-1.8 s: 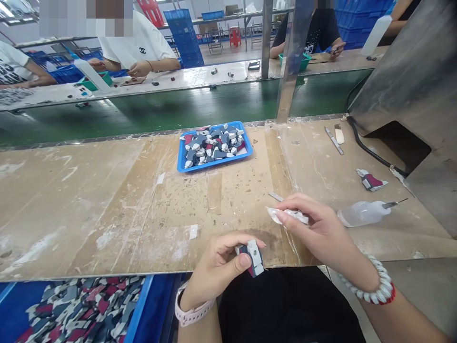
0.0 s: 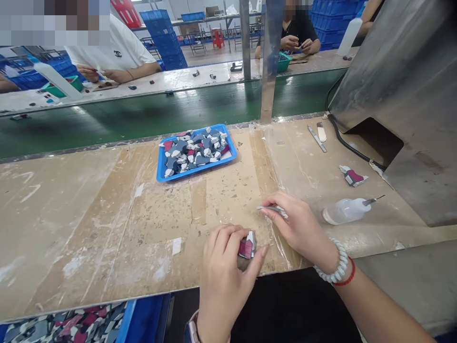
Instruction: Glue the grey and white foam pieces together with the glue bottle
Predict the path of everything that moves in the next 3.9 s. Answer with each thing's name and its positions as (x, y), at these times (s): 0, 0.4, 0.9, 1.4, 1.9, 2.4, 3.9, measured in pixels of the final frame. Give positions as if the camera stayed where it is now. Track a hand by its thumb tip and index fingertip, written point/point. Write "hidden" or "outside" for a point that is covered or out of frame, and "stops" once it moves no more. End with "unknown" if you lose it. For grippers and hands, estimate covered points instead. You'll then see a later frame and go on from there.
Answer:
grey, white and maroon foam piece: (247, 247) (241, 251) (241, 251) (241, 252) (242, 254) (242, 256) (242, 290)
small flat metal blade: (273, 210) (258, 240) (262, 241) (263, 240) (265, 238) (265, 249) (260, 249)
left hand: (262, 248)/(252, 236) (249, 248)/(250, 244) (251, 250)/(253, 244) (250, 250)/(253, 246) (252, 253)/(256, 249) (251, 254)/(254, 250) (242, 291)/(215, 285)
right hand: (266, 210)/(265, 214) (258, 238)/(259, 246) (257, 241)/(261, 246) (261, 239)/(264, 247) (258, 238)/(263, 243) (257, 251)/(261, 252) (259, 245)/(266, 249)

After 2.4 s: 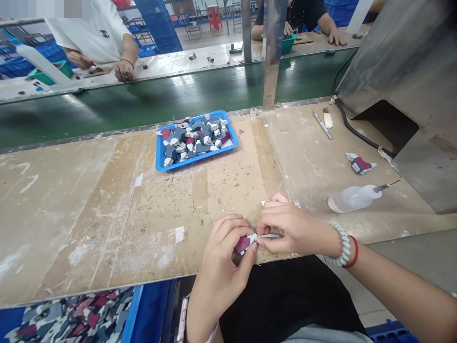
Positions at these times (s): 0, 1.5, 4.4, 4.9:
grey, white and maroon foam piece: (244, 244) (246, 277) outside outside
left hand: (254, 241)/(257, 238) (245, 277)/(218, 272) outside outside

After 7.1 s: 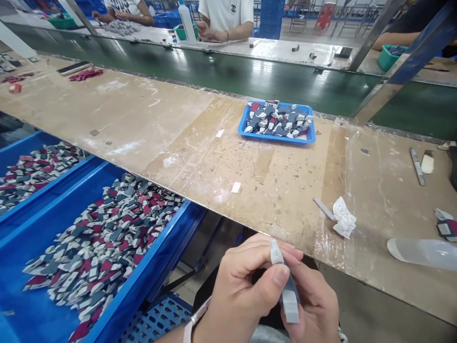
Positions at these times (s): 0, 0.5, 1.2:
grey, white and maroon foam piece: (286, 284) (291, 277) (287, 260)
left hand: (295, 269)/(307, 270) (293, 260)/(301, 262) (292, 241)/(296, 251)
right hand: (285, 320)/(255, 271) (302, 332)/(270, 251) (286, 279)/(271, 236)

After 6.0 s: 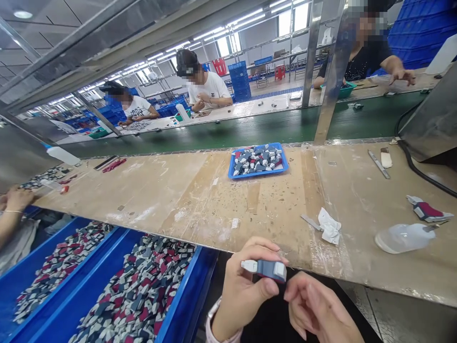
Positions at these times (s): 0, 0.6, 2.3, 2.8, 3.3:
grey, white and maroon foam piece: (266, 270) (289, 302) (278, 157) (280, 161) (280, 161)
grey, white and maroon foam piece: (428, 211) (428, 211) (428, 211) outside (336, 292)
left hand: (283, 292)/(281, 267) (281, 282)/(312, 332) (282, 158)/(278, 153) unknown
right hand: (310, 285)/(287, 309) (292, 326)/(275, 332) (442, 212)/(429, 199) outside (369, 285)/(321, 282)

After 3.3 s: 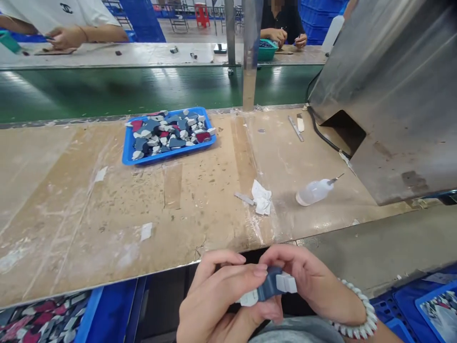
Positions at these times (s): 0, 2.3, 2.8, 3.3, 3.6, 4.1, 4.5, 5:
grey, white and maroon foam piece: (268, 286) (224, 246) (224, 248) (225, 248) (225, 248) (218, 248) (220, 237) (218, 231)
translucent glue bottle with needle tip: (314, 192) (272, 202) (253, 230) (240, 221) (235, 216) (258, 212) (264, 211) (263, 213)
left hand: (276, 308)/(265, 279) (215, 248)/(222, 253) (217, 250)/(221, 257) (216, 250)/(221, 257) (216, 251)/(221, 258) (213, 261)/(217, 261) (211, 247)/(218, 235) (214, 238)/(219, 236)
right hand: (297, 272)/(255, 277) (282, 211)/(285, 202) (253, 259)/(262, 235) (250, 241)/(255, 229) (251, 239)/(254, 225) (283, 230)/(276, 215) (268, 229)/(267, 215) (250, 234)/(258, 216)

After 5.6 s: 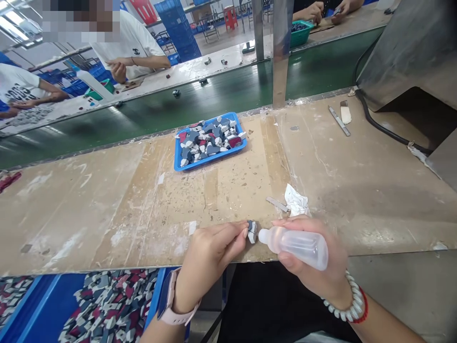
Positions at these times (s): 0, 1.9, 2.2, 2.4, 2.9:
grey, white and maroon foam piece: (251, 232) (255, 260) (262, 270) (304, 311) (313, 342)
translucent glue bottle with needle tip: (296, 246) (387, 206) (378, 210) stops
left hand: (245, 233)/(252, 231) (261, 267)/(257, 255) (271, 278)/(263, 262) outside/(297, 308) outside/(301, 329)
right hand: (273, 258)/(281, 231) (357, 204)/(368, 190) unknown

